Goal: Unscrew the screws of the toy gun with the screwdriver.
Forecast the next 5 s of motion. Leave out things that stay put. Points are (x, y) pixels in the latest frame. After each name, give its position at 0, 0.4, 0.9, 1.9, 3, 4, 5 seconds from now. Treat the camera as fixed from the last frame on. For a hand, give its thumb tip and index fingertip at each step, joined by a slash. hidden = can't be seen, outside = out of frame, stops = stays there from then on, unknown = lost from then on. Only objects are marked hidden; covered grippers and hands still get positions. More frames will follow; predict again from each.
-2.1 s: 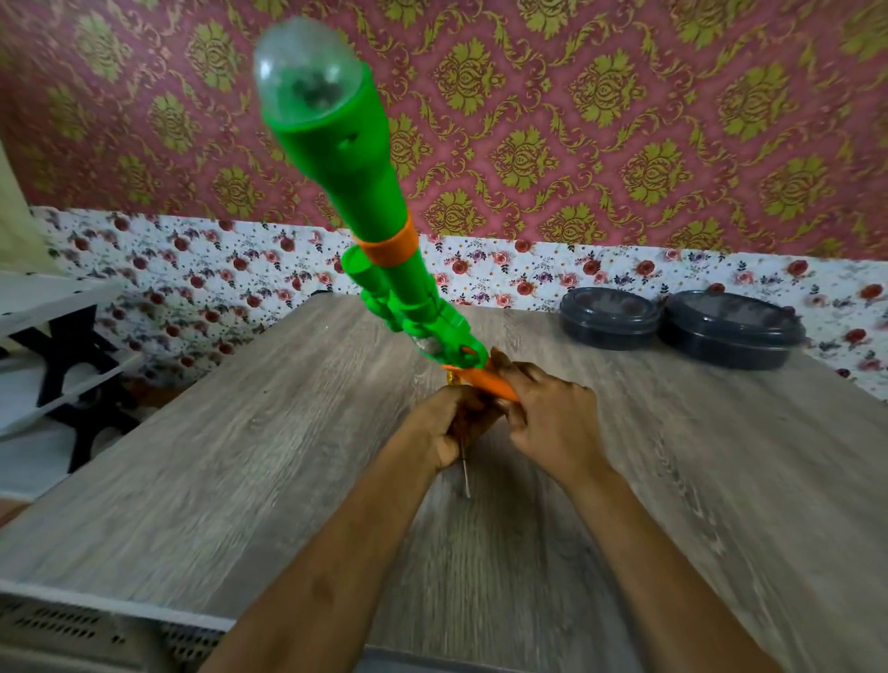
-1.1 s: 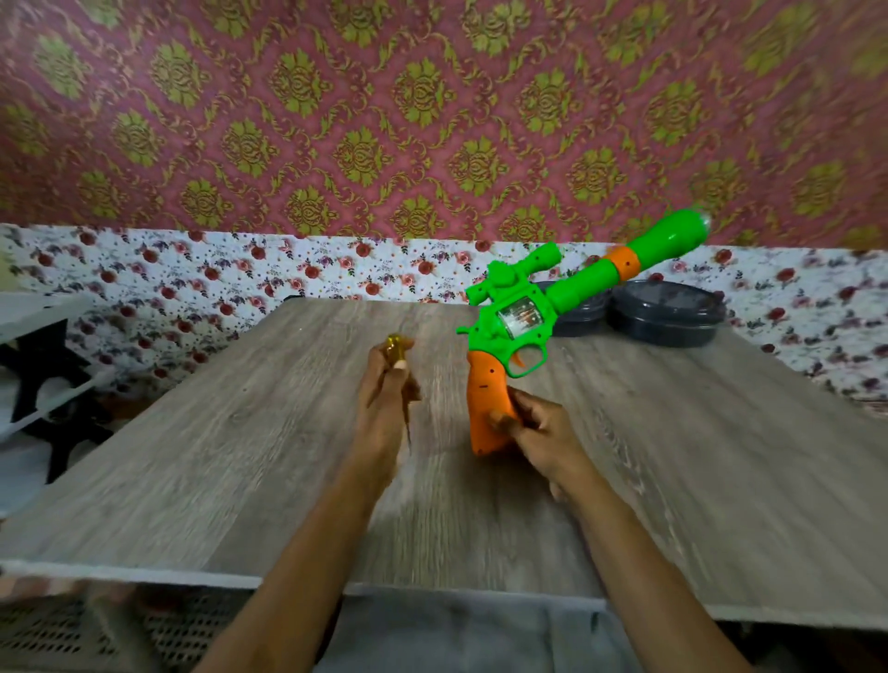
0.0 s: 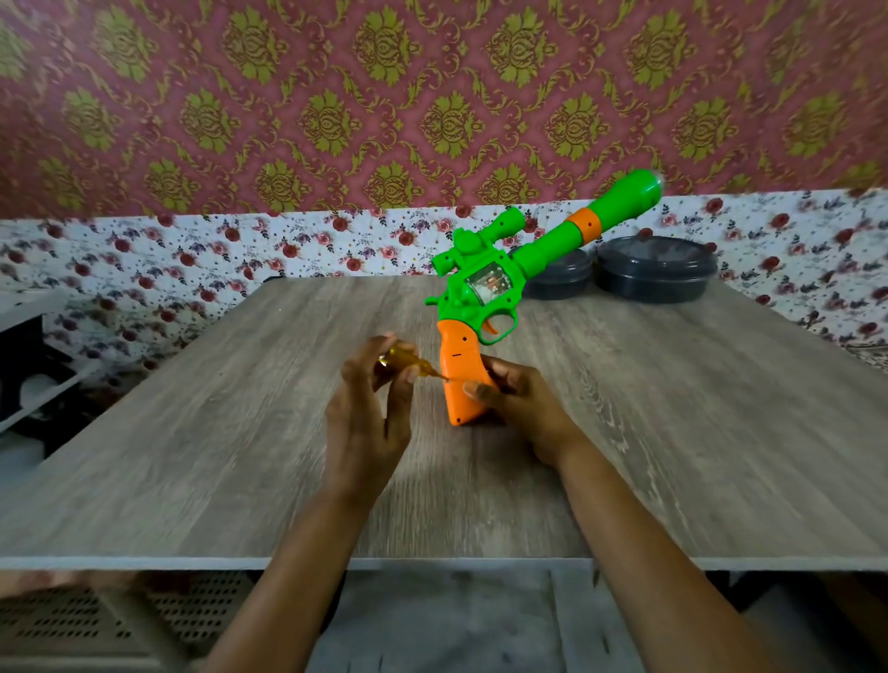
yellow screwdriver: (413, 365) (428, 373) (429, 370) (436, 367) (436, 378) (432, 373) (432, 369)
left hand: (408, 362)/(387, 333) (427, 372)/(413, 339) (429, 375)/(412, 341) (418, 370)/(413, 335) (440, 380)/(420, 360) (417, 374)/(414, 329) (411, 367)/(414, 336)

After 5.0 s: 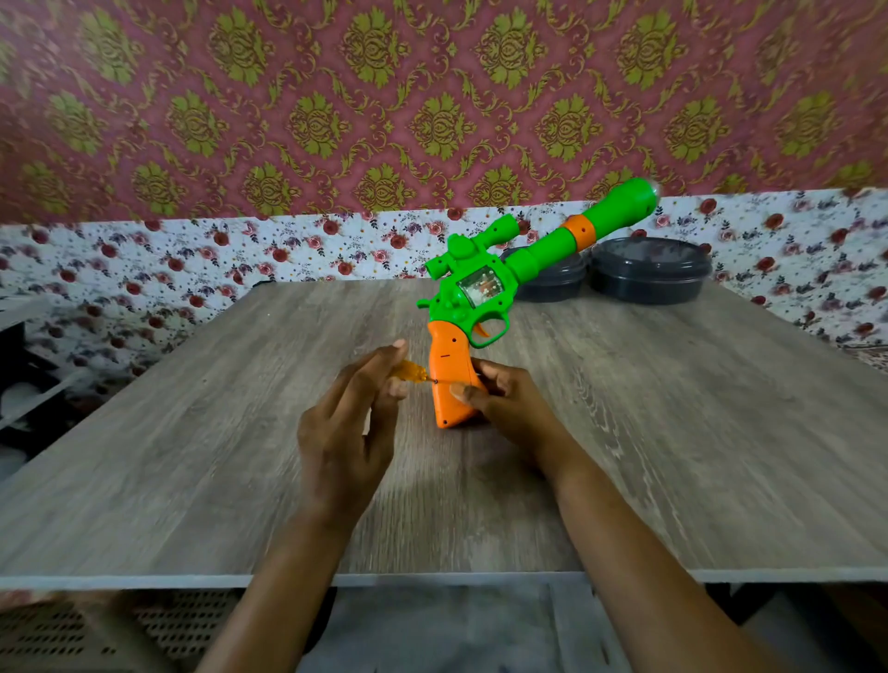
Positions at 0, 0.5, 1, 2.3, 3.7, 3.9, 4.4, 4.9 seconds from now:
green and orange toy gun: (493, 280) (493, 280) (493, 280) (493, 277) (322, 264) (439, 230) (499, 255) (492, 268)
yellow screwdriver: (415, 373) (407, 386) (414, 375) (352, 367) (404, 394) (397, 360) (391, 328) (390, 329)
orange battery cover: (452, 376) (453, 376) (454, 377) (453, 380) hidden (456, 330) (456, 344) (453, 354)
left hand: (393, 372)/(396, 338) (417, 386)/(379, 369) (408, 383)/(395, 334) (316, 342)/(310, 354) (425, 372)/(430, 360) (423, 362)/(421, 364) (380, 339)/(379, 340) (379, 338)/(380, 337)
right hand: (453, 386)/(444, 362) (454, 387)/(445, 363) (454, 386)/(447, 362) (448, 387)/(445, 361) (448, 370)/(441, 324) (459, 342)/(470, 300) (453, 347)/(451, 334) (450, 354)/(450, 342)

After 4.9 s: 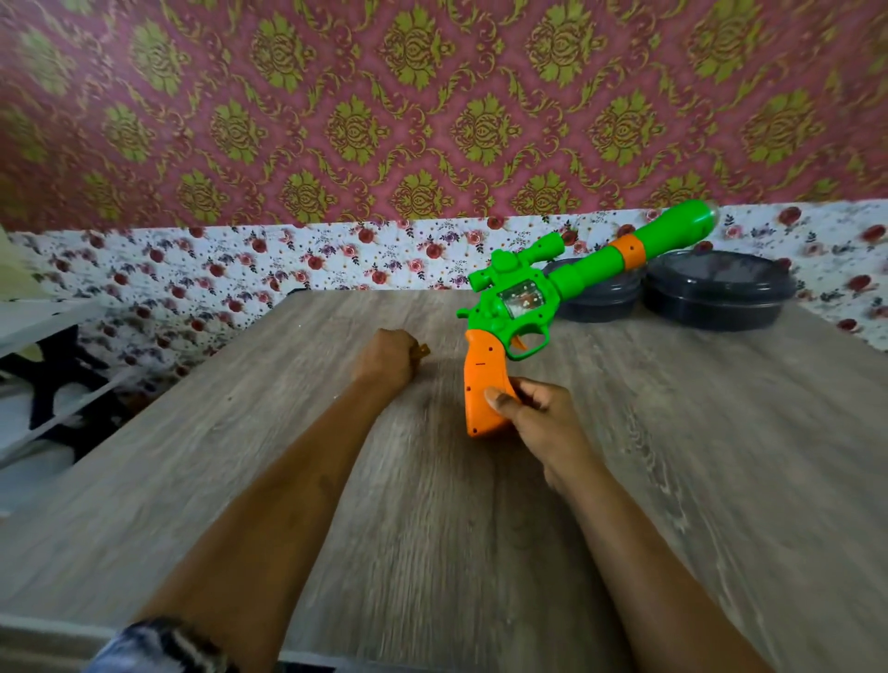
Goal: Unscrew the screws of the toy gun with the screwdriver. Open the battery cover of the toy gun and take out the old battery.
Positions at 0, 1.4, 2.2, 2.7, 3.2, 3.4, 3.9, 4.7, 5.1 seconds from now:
green and orange toy gun: (536, 293) (527, 287) (545, 285) (556, 299) (571, 302) (570, 306) (564, 304) (556, 303) (552, 310)
yellow screwdriver: (420, 351) (332, 371) (330, 382) (330, 382) (330, 382) (330, 382) (330, 382) (334, 337) (448, 352)
orange battery cover: (487, 387) (479, 387) (477, 393) (478, 410) (422, 380) (450, 349) (452, 351) (446, 355) (446, 355)
left hand: (409, 359)/(410, 358) (332, 370)/(344, 349) (471, 392)/(479, 382) (475, 411)/(492, 410) (418, 380)/(425, 378) (435, 343)/(447, 339) (432, 352)/(446, 336) (330, 330)/(314, 315) (443, 344)/(438, 313)
right hand: (484, 387)/(484, 374) (482, 389)/(478, 373) (486, 377)/(481, 363) (508, 367)/(506, 360) (525, 363)/(520, 363) (522, 367)/(516, 365) (517, 369)/(511, 363) (515, 367)/(506, 362) (516, 369)/(503, 363)

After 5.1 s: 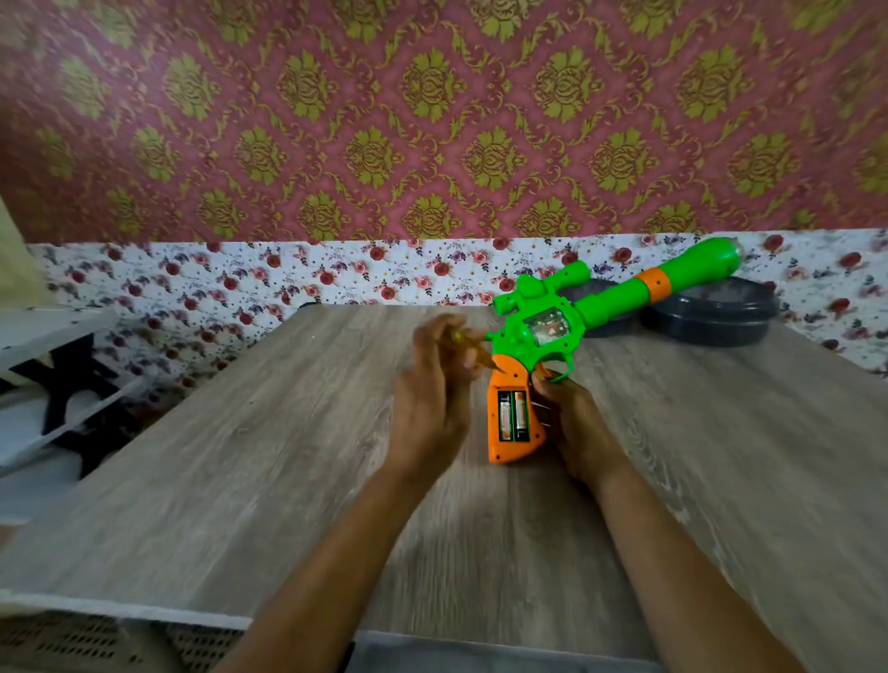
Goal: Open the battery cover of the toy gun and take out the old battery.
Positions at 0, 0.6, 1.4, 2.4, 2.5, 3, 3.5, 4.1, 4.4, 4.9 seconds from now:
yellow screwdriver: (476, 352) (486, 375) hidden (458, 400) (447, 381) (478, 371) (479, 372) (436, 375) (415, 395) (487, 407)
left hand: (469, 346)/(465, 319) (484, 374)/(480, 350) (541, 440)/(573, 421) (427, 384)/(449, 389) (416, 366)/(424, 368) (469, 359)/(458, 340) (472, 361)/(464, 342) (398, 363)/(405, 364) (413, 351)/(409, 336) (521, 410)/(509, 393)
right hand: (527, 376)/(515, 371) (526, 378)/(516, 373) (539, 379)/(533, 382) (521, 379)/(514, 374) (521, 379)/(514, 375) (527, 377)/(518, 371) (524, 378)/(515, 371) (516, 382)/(509, 378) stops

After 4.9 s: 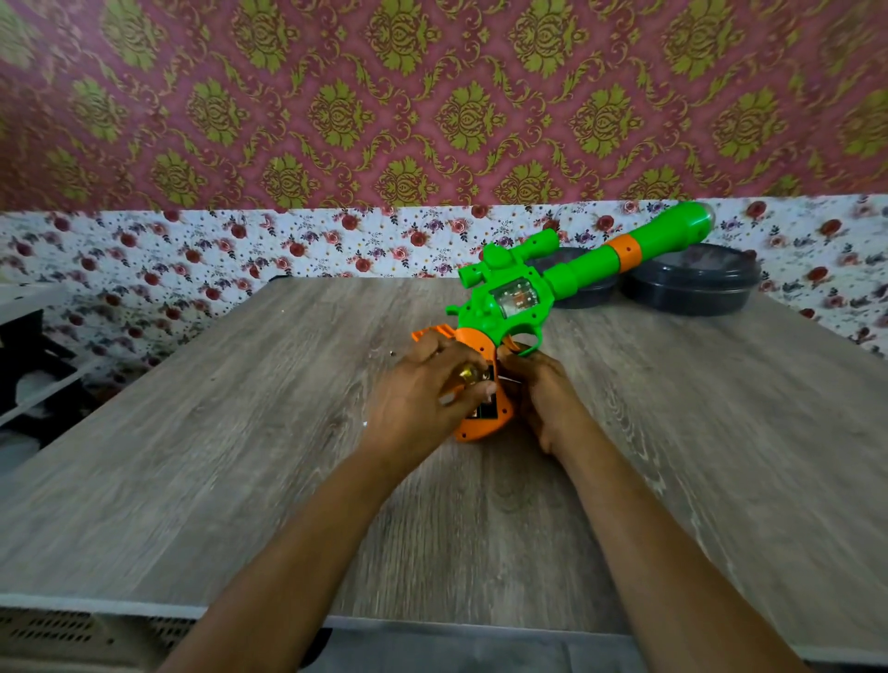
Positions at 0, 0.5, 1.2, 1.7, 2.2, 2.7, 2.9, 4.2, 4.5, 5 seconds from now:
yellow screwdriver: (458, 379) (381, 344) (348, 398) (424, 313) (447, 339) hidden hidden (459, 366) (410, 349) (327, 415)
AA battery: (487, 386) (410, 343) (414, 356) hidden hidden hidden (421, 360) stops
AA battery: (478, 387) (483, 381) (474, 382) (469, 383) (471, 383) (474, 396) (472, 393) (456, 373) (412, 340) (386, 366)
left hand: (493, 381)/(482, 364) (404, 335)/(400, 324) (408, 357)/(398, 357) (439, 291)/(441, 292) (450, 314)/(445, 284) (492, 346)/(482, 308) (512, 375)/(508, 341) (484, 387)/(459, 382) (451, 354)/(425, 379) (393, 367)/(378, 374)

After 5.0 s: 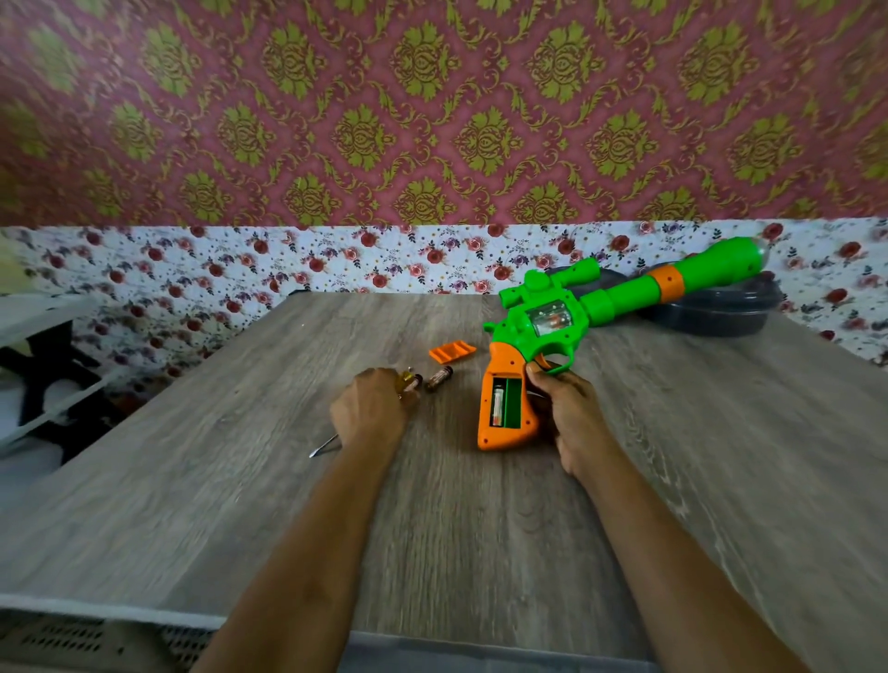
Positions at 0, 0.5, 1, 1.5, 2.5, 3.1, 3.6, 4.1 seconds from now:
green and orange toy gun: (563, 314) (571, 281) (462, 314) (501, 289) (557, 329) (544, 331) (534, 335) (527, 339)
yellow screwdriver: (347, 430) (418, 414) (430, 447) (421, 424) (361, 441) (251, 330) (290, 366) (295, 371)
AA battery: (412, 384) (366, 375) (317, 366) stops
AA battery: (498, 404) (501, 390) hidden hidden hidden (437, 402) stops
left hand: (412, 383)/(396, 390) (459, 394)/(473, 379) (467, 413)/(490, 390) (458, 395)/(471, 388) (445, 382)/(424, 385) (277, 313)/(273, 311) (273, 381)/(290, 364) (288, 379)/(309, 368)
right hand: (519, 367)/(515, 368) (529, 349)/(525, 342) (475, 374)/(475, 348) (501, 357)/(510, 359) (528, 371)/(525, 379) (515, 374)/(508, 378) (510, 379)/(504, 387) (506, 382)/(500, 388)

